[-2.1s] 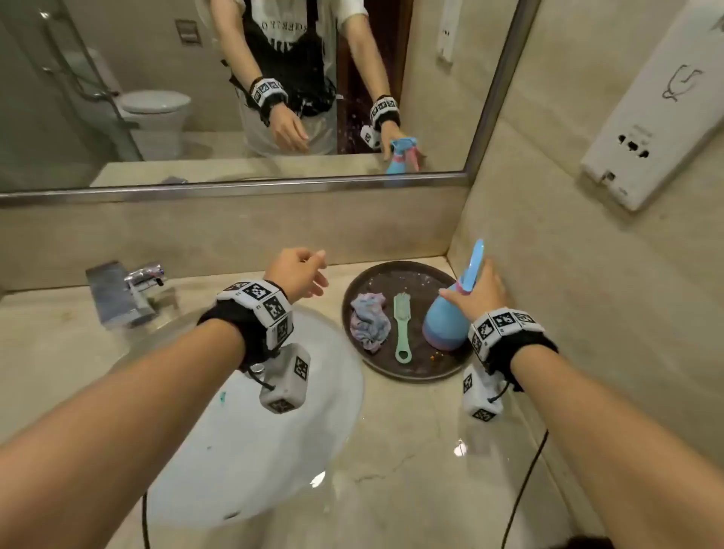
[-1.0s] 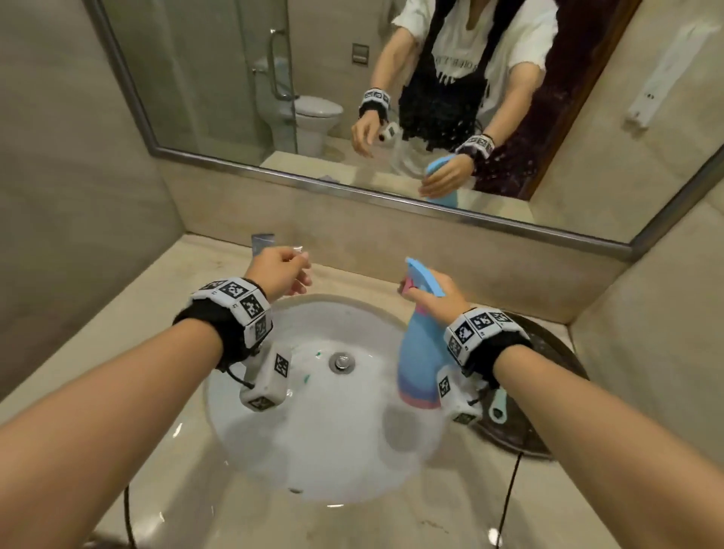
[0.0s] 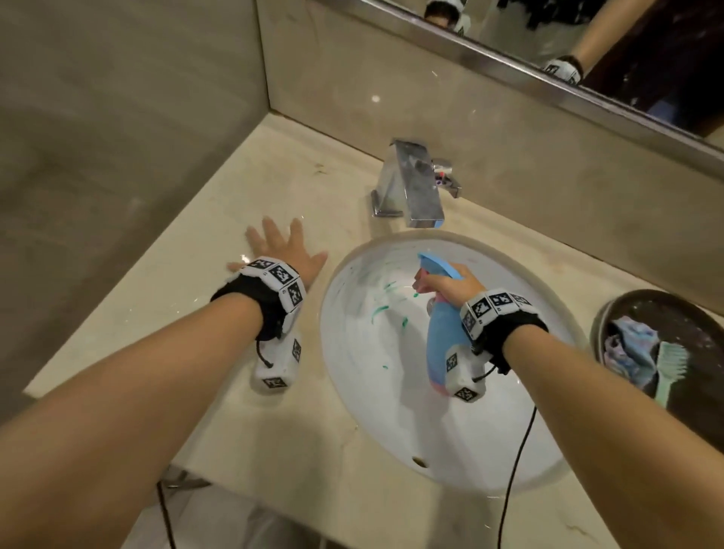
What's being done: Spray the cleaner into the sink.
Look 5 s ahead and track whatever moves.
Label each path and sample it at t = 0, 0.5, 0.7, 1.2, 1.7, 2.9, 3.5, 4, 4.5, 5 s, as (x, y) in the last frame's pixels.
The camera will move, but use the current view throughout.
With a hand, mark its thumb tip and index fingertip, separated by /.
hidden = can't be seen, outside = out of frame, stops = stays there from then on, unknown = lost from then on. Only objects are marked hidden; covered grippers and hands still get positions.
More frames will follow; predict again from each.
blue spray bottle with pink base: (442, 326) (439, 312) (436, 303) (437, 303) (438, 304) (447, 310) (452, 324) (431, 303) (419, 305) (410, 306)
left hand: (326, 253)/(296, 218) (338, 262)/(297, 222) stops
right hand: (418, 284)/(417, 282) (421, 274)/(417, 276) (419, 268)/(418, 271) (422, 268)/(422, 268) (429, 267)/(424, 270) (433, 278)/(429, 282) (435, 297)/(437, 298) (412, 267)/(409, 269) (400, 271)/(399, 272) (392, 270)/(391, 270)

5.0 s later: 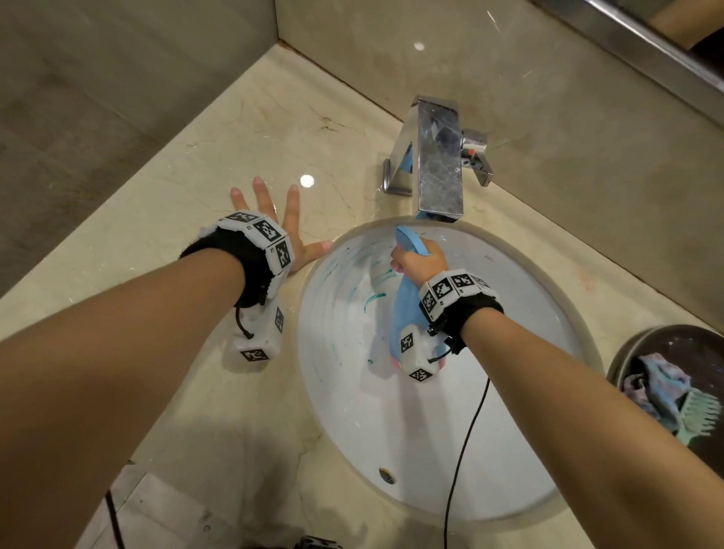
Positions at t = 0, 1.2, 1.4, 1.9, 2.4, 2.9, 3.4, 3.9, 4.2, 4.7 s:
blue spray bottle with pink base: (407, 302) (396, 305) (397, 304) (392, 306) (386, 309) (378, 314) (374, 323) (377, 328) (372, 329) (371, 338)
right hand: (394, 258)/(393, 258) (384, 262)/(382, 269) (377, 261)/(376, 267) (374, 266)/(373, 270) (366, 268)/(366, 277) (355, 276)/(353, 281) (345, 289)/(344, 294) (347, 293)/(348, 293) (341, 295)/(342, 299) (335, 303)/(338, 304)

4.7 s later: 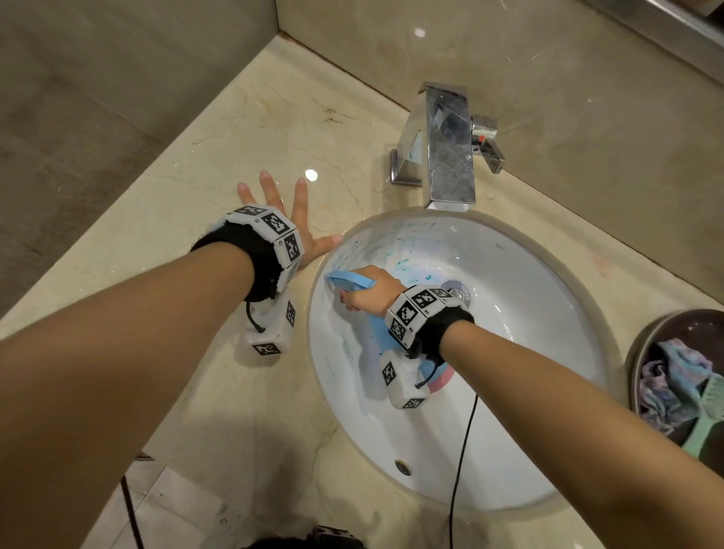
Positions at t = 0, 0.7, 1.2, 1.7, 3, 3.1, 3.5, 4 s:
blue spray bottle with pink base: (382, 332) (404, 346) (407, 373) (399, 385) (387, 359) (384, 355) (383, 350) (383, 341)
left hand: (340, 233)/(296, 175) (334, 237)/(296, 182) (317, 307)/(288, 242) (313, 314)/(280, 258) stops
right hand: (345, 297)/(348, 299) (367, 316)/(370, 313) (360, 358)/(361, 356) (360, 380)/(365, 384) (351, 340)/(357, 341) (346, 336)/(352, 335) (350, 326)/(354, 331) (348, 317)/(350, 319)

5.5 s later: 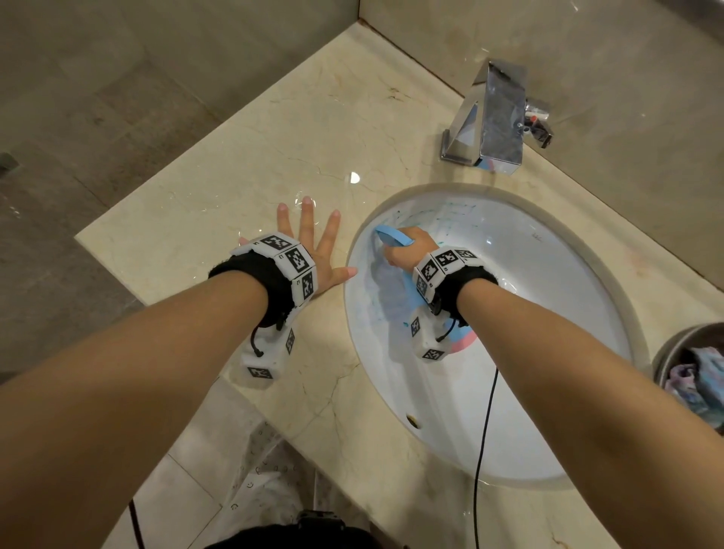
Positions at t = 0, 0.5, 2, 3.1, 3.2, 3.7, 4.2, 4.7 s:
blue spray bottle with pink base: (415, 290) (417, 286) (417, 282) (423, 278) (423, 278) (423, 277) (429, 273) (428, 272)
right hand: (391, 255)/(396, 254) (394, 254)/(395, 255) (394, 247)/(395, 247) (404, 238)/(405, 244) (407, 237)/(408, 242) (404, 239)/(405, 244) (413, 229)/(411, 235) (412, 230)/(409, 232)

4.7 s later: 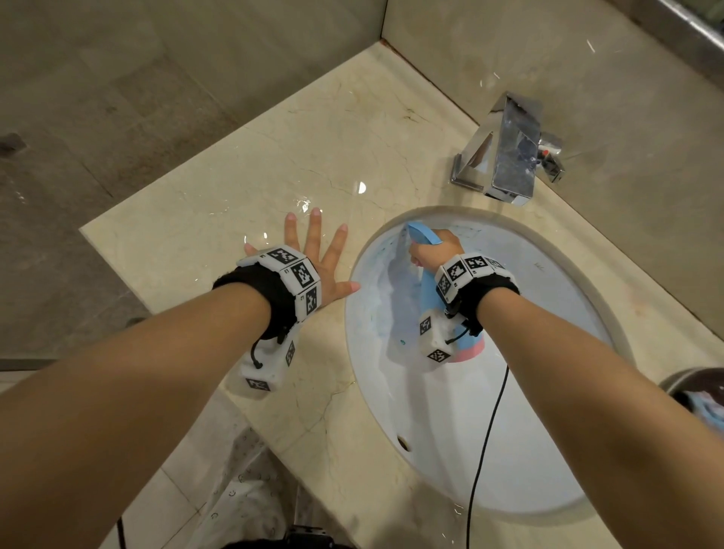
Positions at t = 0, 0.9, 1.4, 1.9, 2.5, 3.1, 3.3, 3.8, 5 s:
blue spray bottle with pink base: (430, 292) (464, 307) (481, 318) (476, 300) (477, 326) (478, 352) (478, 353) (482, 342) (462, 337)
left hand: (357, 281)/(338, 225) (364, 279)/(340, 220) (402, 233)/(392, 180) (405, 256)/(392, 177) (406, 259)/(391, 177) (405, 260)/(393, 178) stops
right hand: (417, 249)/(414, 251) (457, 256)/(460, 260) (480, 269)/(480, 269) (476, 256)/(474, 254) (461, 283)/(458, 286) (457, 317)/(463, 329) (457, 320)/(471, 323) (467, 306)/(468, 310) (448, 294)/(453, 297)

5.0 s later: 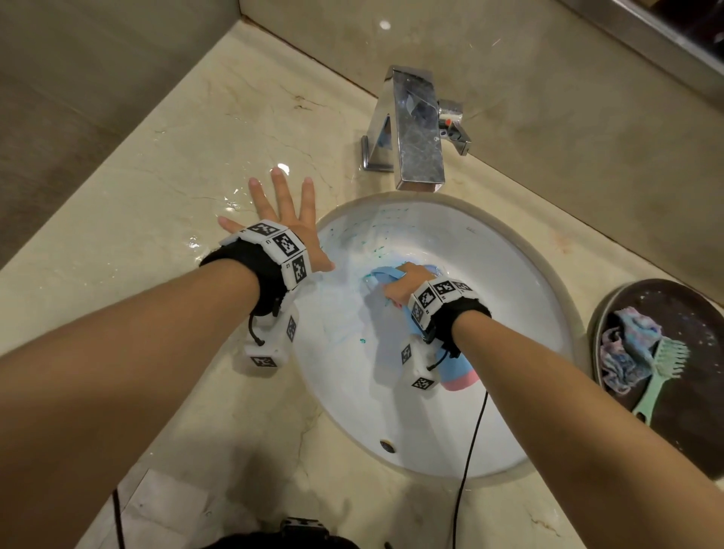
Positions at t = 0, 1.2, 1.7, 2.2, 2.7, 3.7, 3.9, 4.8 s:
blue spray bottle with pink base: (416, 325) (424, 372) (418, 369) (429, 330) (415, 314) (417, 292) (420, 292) (427, 297)
left hand: (340, 263)/(306, 181) (314, 319)/(300, 231) (317, 313)/(299, 229) (319, 257)/(283, 189) (322, 272)/(285, 190) stops
right hand: (393, 283)/(397, 289) (370, 345)/(380, 344) (397, 350)/(399, 346) (404, 298)/(404, 299) (392, 283)/(398, 288) (395, 255)/(401, 256) (403, 256)/(406, 257) (411, 260)/(414, 261)

